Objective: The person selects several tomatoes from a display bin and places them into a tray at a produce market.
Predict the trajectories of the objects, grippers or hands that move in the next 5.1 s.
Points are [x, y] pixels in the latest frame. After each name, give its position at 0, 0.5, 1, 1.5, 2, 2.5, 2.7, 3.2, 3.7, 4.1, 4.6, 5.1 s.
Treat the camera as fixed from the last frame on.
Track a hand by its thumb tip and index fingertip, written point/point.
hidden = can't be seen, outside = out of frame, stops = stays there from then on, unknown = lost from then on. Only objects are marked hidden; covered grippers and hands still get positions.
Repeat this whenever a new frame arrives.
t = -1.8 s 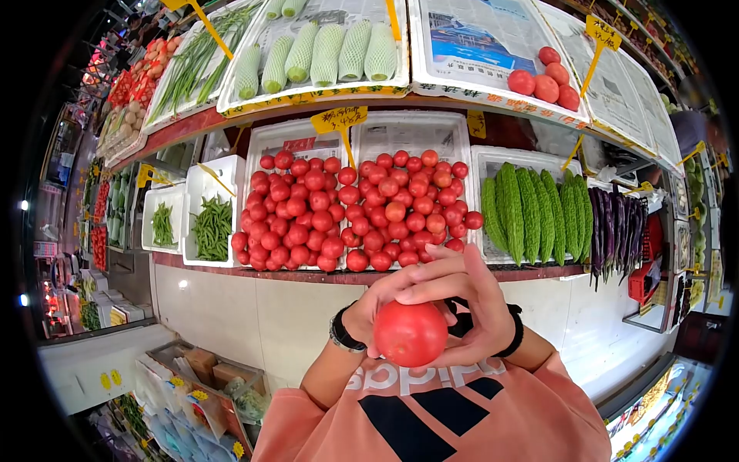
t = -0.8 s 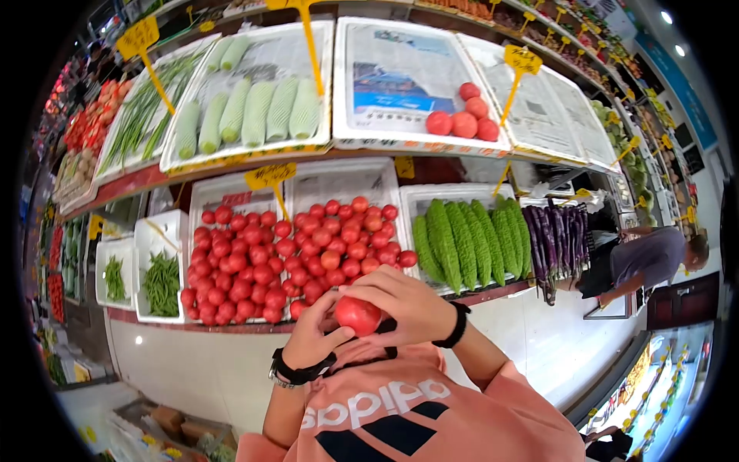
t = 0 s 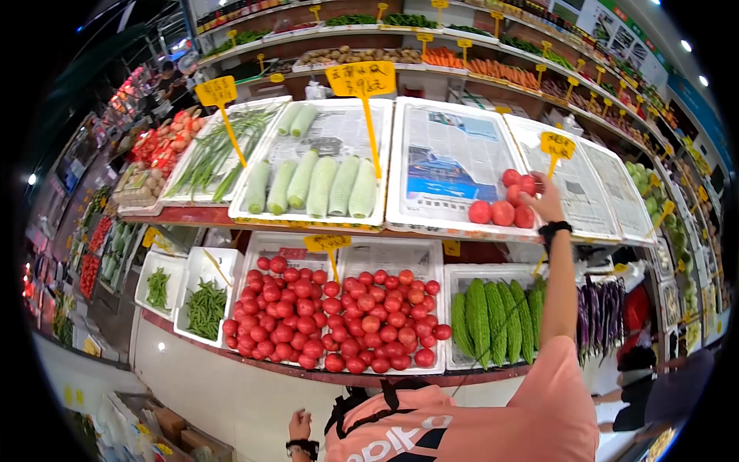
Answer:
red tomato: [528, 185] [493, 181] hidden hidden hidden [495, 190] stops
large red tomato: [356, 364] [356, 364] [356, 364] [356, 364] [356, 364] [356, 364] [356, 364] [356, 364] [358, 358] [315, 373] [334, 378] [363, 372]
left hand: [308, 415]/[304, 412] [338, 450]/[339, 449] [316, 443]/[320, 443] [325, 444]/[329, 444] [306, 402]/[306, 399] [348, 372]/[341, 361] [360, 371]/[345, 356] [361, 368]/[345, 356] [346, 357]/[353, 360] [284, 365]/[332, 359] [314, 386]/[333, 354] [363, 386]/[351, 360]
right hand: [523, 193]/[532, 174] [492, 191]/[495, 173] [497, 186]/[499, 178] [501, 201]/[502, 182] [461, 304]/[459, 297] [456, 363]/[456, 355] [461, 377]/[462, 370] [463, 397]/[466, 391] [451, 391]/[454, 384] [432, 384]/[435, 377] [422, 384]/[422, 375] [360, 403]/[352, 370]

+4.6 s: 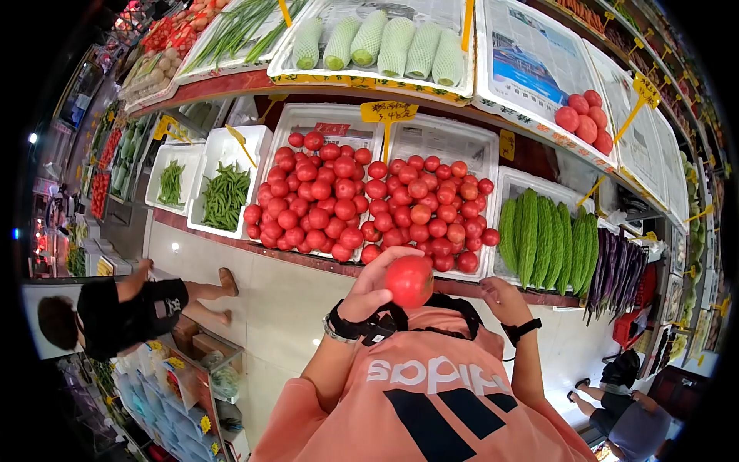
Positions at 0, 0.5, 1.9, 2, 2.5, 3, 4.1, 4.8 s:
large red tomato: [409, 281] [429, 274] [548, 93] [542, 96] [539, 104] stops
red tomato: hidden hidden [427, 262] [427, 262] [427, 262] [426, 259] [411, 257] [412, 251]
left hand: [395, 295]/[416, 248] [430, 291]/[416, 257] [390, 282]/[391, 269] [386, 283]/[387, 270] [407, 274]/[402, 264] [433, 268]/[413, 250] [415, 268]/[406, 249] [416, 260]/[404, 242]
right hand: [484, 294]/[484, 284] [430, 315]/[431, 271] [543, 100]/[559, 89] [540, 103]/[555, 91] [547, 119]/[562, 99] [441, 252]/[450, 231] [435, 249]/[453, 237] [436, 257]/[450, 238]

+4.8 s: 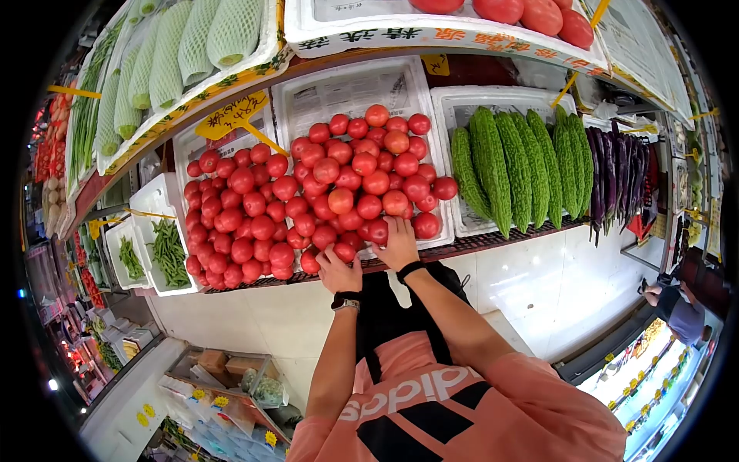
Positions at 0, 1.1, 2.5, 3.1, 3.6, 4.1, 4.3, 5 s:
red tomato: [344, 252] [383, 248] [372, 250] [376, 258] [396, 247] [415, 249] [411, 261] [405, 259]
red tomato: [576, 30] [576, 30] [576, 30] [576, 30] [576, 30] [576, 27] [574, 26] [449, 157]
left hand: [355, 257]/[332, 244] [395, 255]/[372, 239] [386, 253]/[362, 243] [388, 261]/[364, 252] [405, 251]/[382, 240] [427, 253]/[399, 235] [421, 263]/[393, 244] [412, 263]/[386, 248]
right hand: [377, 244]/[387, 216] [438, 232]/[444, 207] [395, 254]/[405, 228] [398, 250]/[413, 225] [466, 221]/[476, 190] [580, 44]/[588, 14] [571, 38]/[583, 13] [445, 170]/[458, 144]

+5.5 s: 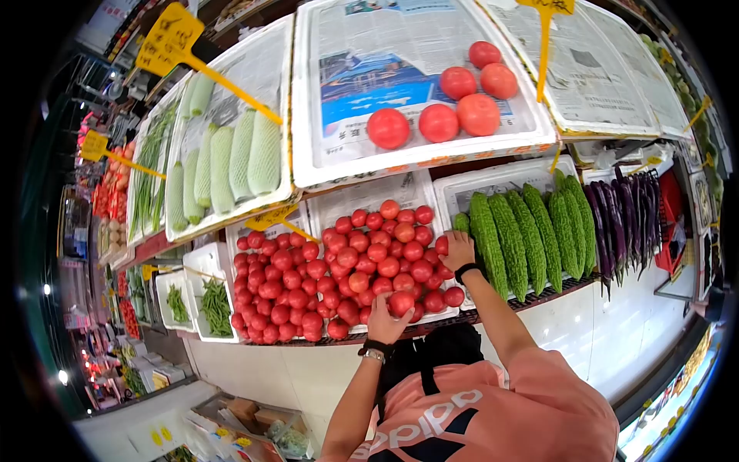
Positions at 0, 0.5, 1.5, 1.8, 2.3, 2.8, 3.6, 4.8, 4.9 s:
red tomato: [401, 304] [441, 228] [447, 222] [444, 223] stops
red tomato: [439, 122] [439, 122] [439, 122] [439, 122] [439, 122] [433, 121] [441, 203] stops
left hand: [411, 309]/[391, 294] [450, 232]/[430, 215] [449, 231]/[445, 211] [445, 230]/[441, 215] [440, 258]/[435, 247] [385, 334]/[382, 326] [387, 349]/[385, 340] [396, 355]/[393, 346] [393, 356]/[391, 347]
right hand: [442, 255]/[446, 233] [512, 321]/[519, 308] [580, 309]/[582, 301] [588, 284]/[589, 276] [501, 157]/[504, 122] [428, 132]/[438, 99] [435, 212]/[441, 194] [526, 218]/[526, 209] [578, 230]/[579, 224]

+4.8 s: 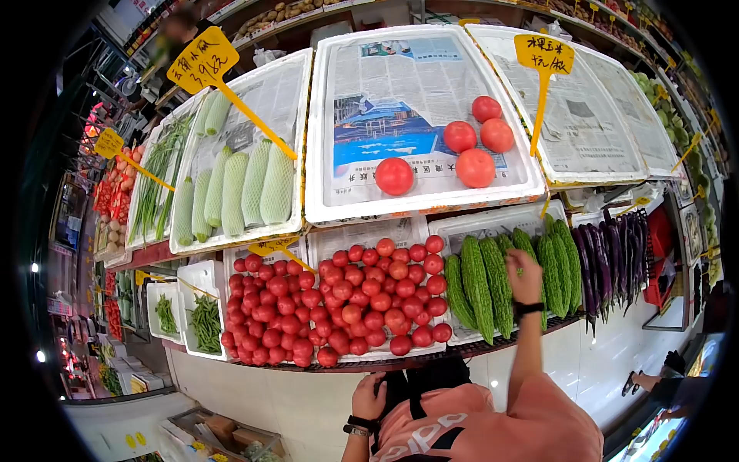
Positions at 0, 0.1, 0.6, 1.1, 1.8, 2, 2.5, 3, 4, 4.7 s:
orange-red tomato: [475, 167] [475, 167] [475, 167] [471, 163] [451, 252] [421, 234] [406, 233] stops
orange-red tomato: [497, 135] [497, 135] [497, 135] [497, 135] [497, 135] [497, 135] [497, 135] [497, 135] [490, 134] [435, 273]
left hand: [385, 383]/[383, 375] [382, 384]/[380, 375] [393, 378]/[391, 370] [387, 385]/[385, 378] [388, 388]/[386, 381] [387, 392]/[385, 386] [378, 402]/[376, 396] [379, 391]/[378, 386] stops
right hand: [514, 261]/[514, 253] [562, 272]/[563, 267] [516, 190]/[533, 161] [459, 178]/[486, 148] [440, 263]/[452, 238] [414, 245]/[422, 221] [402, 231]/[403, 221] [423, 253]/[427, 241] [492, 143]/[490, 114] [449, 287]/[445, 239]

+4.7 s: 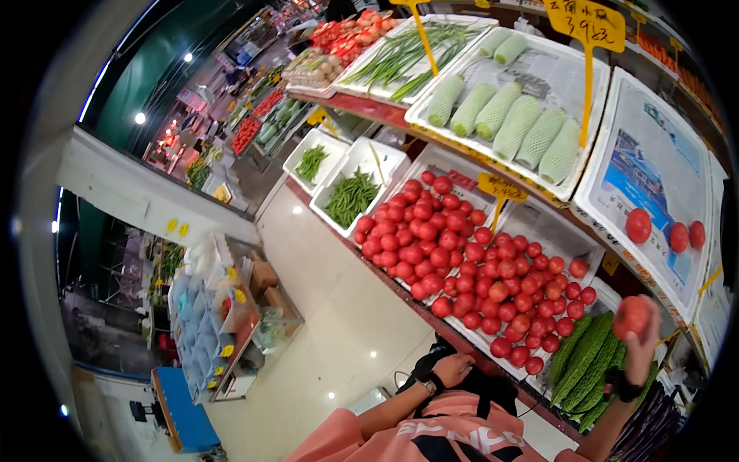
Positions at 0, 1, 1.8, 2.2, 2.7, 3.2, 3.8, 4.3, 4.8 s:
red tomato: [678, 237] [678, 237] [678, 237] [678, 237] [685, 230] [554, 312] [566, 248] stops
orange-red tomato: [632, 316] hidden [582, 249] stops
left hand: [470, 369]/[472, 362] [449, 381]/[449, 377] [458, 372]/[460, 366] [462, 365]/[465, 358] [451, 368]/[453, 362] [451, 366]/[453, 360] [433, 386]/[434, 383] [433, 378]/[433, 373] [451, 369]/[453, 364]
right hand: [629, 333]/[644, 299] [577, 254]/[584, 250] [632, 324]/[635, 319] [697, 271]/[709, 246] [677, 238]/[688, 221] [554, 321]/[554, 298] [561, 252]/[572, 238] [572, 275]/[577, 270] [692, 233]/[701, 216]

